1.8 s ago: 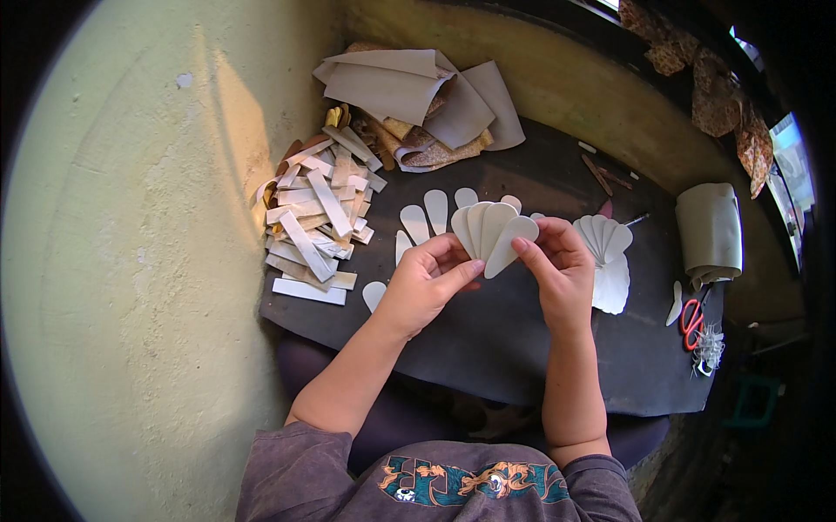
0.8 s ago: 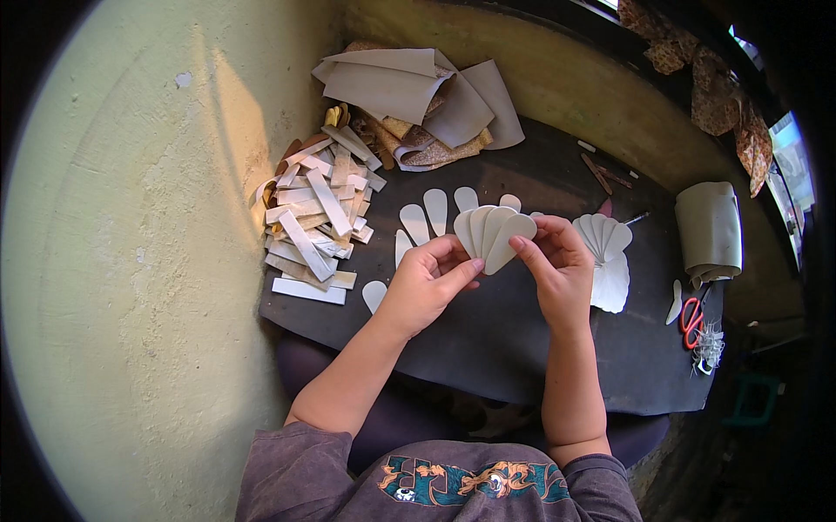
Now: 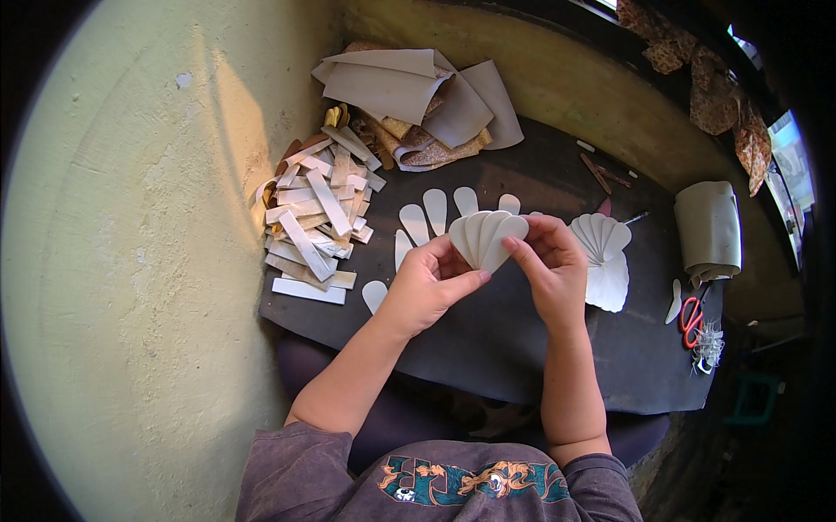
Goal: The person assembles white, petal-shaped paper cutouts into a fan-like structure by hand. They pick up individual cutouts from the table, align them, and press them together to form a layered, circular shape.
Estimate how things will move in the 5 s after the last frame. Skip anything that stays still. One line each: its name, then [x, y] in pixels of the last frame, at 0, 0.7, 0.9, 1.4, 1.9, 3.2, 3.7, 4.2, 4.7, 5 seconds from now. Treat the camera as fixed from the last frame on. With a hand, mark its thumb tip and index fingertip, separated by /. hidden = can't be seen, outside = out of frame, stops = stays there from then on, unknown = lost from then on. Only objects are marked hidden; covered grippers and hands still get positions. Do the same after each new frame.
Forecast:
fan of white paper petals: [486, 238] [462, 219] [460, 212] [451, 205] [450, 203] [456, 211] [459, 211] [468, 214] stops
white paper petal: [508, 205] [510, 215] [506, 211] [502, 207] [501, 204] [502, 216] [500, 221] stops
left hand: [488, 278]/[483, 241] [464, 254]/[458, 222] [462, 250]/[456, 219] [457, 242]/[453, 220] [453, 236]/[455, 223] [460, 241]/[465, 229] stops
right hand: [511, 241]/[518, 224] [507, 248]/[511, 226] [507, 237]/[513, 219] [503, 236]/[514, 207] [508, 234]/[508, 230] [507, 240]/[511, 219] [505, 243]/[504, 229] stops

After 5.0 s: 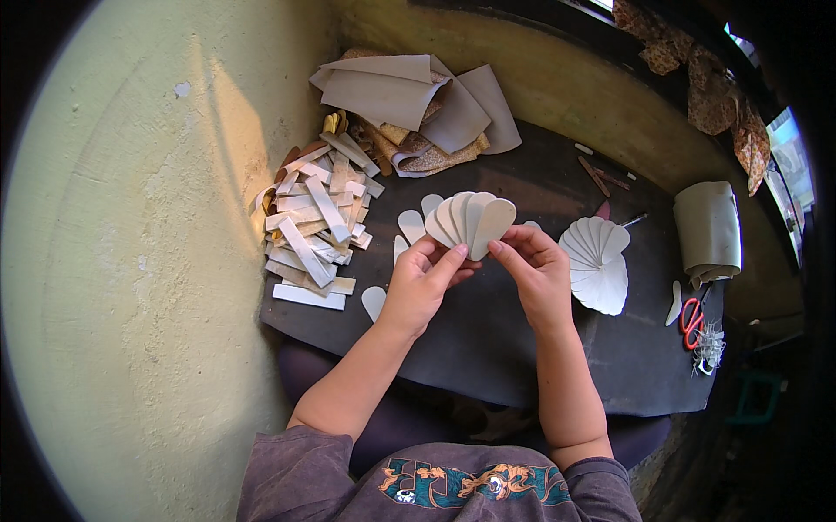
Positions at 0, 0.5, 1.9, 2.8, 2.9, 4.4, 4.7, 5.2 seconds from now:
fan of white paper petals: [468, 221] [469, 222] [477, 232] [450, 214] [459, 217] [469, 225] [470, 225] [476, 228]
white paper petal: [530, 224] [530, 224] [514, 254] [517, 233] [520, 232] [501, 245] stops
left hand: [462, 245]/[468, 236] [474, 256]/[469, 234] [479, 266]/[474, 238] [456, 246]/[452, 229] [464, 252]/[459, 235] [461, 250]/[465, 240] [467, 256]/[468, 241] [473, 265]/[472, 239]
right hand: [497, 245]/[498, 234] [495, 247]/[497, 236] [518, 234]/[501, 226] [521, 243]/[520, 229] [530, 239]/[528, 227] [515, 245]/[519, 226] stops

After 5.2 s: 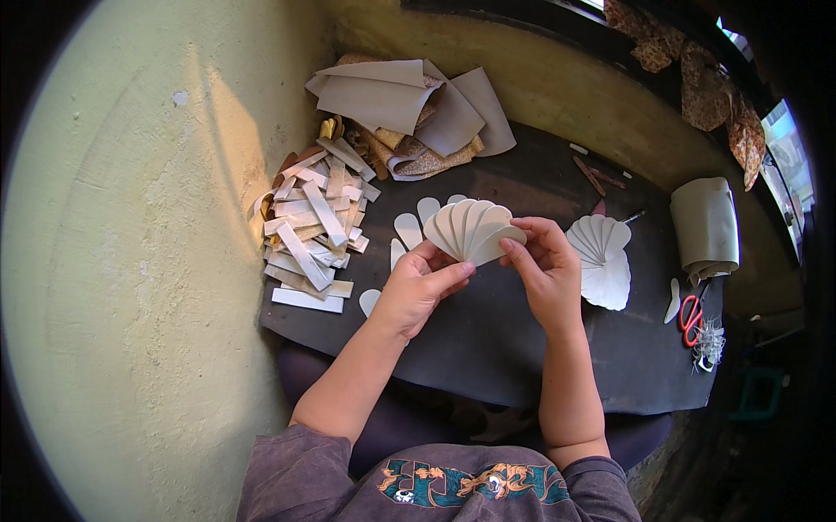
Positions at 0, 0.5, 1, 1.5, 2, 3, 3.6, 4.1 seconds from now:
fan of white paper petals: [470, 230] [474, 235] [473, 242] [459, 233] [403, 213] [451, 207] [464, 226] [465, 227]
white paper petal: [405, 328] [405, 328] [405, 328] [405, 328] [392, 324] [526, 252] [525, 246] [521, 246]
left hand: [469, 266]/[467, 241] [472, 270]/[470, 243] [470, 274]/[470, 246] [455, 278]/[459, 245] [407, 242]/[406, 222] [453, 239]/[460, 229] [467, 257]/[472, 242] unknown
right hand: [508, 244]/[512, 226] [508, 241]/[515, 222] [490, 253]/[493, 254] [477, 248]/[483, 252] [416, 314]/[413, 289] [519, 245]/[521, 212] stops

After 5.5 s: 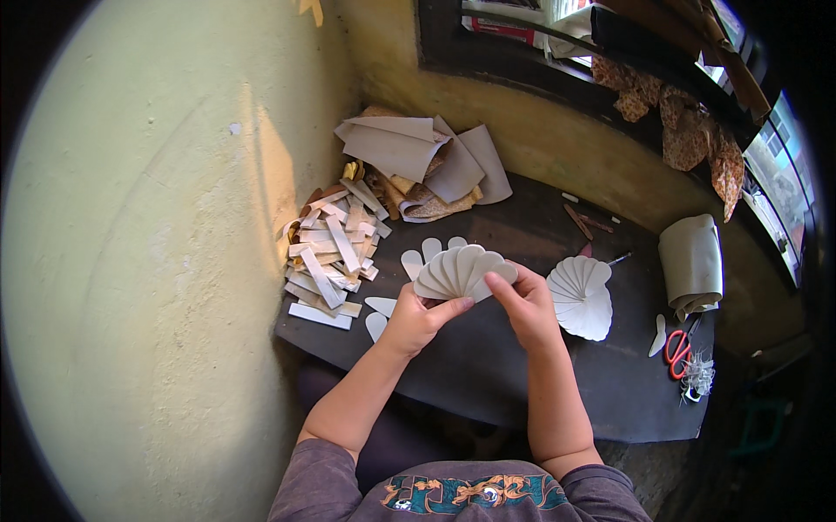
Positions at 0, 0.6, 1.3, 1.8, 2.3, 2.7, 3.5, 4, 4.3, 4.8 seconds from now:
fan of white paper petals: [462, 271] [398, 244] [406, 236] [429, 247] [432, 251] [435, 254] [437, 259] stops
white paper petal: [383, 307] [383, 307] [431, 289] [453, 275] [454, 276] [457, 275] [459, 274] [461, 277] hidden hidden
left hand: [470, 303]/[469, 275] [402, 271]/[400, 252] [413, 267]/[409, 246] [420, 269]/[428, 258] [430, 277]/[431, 256] [439, 290]/[433, 255] [442, 292]/[436, 261] [444, 288]/[442, 264] [450, 297]/[445, 259] [446, 296]/[442, 259]
right hand: [492, 272]/[486, 282] [437, 301]/[440, 284] [461, 289]/[459, 281] [486, 277]/[487, 258] [486, 274]/[485, 258] [484, 273]/[486, 256] [484, 271]/[486, 255] [487, 267]/[491, 256] [470, 283]/[468, 279] [481, 272]/[475, 276]

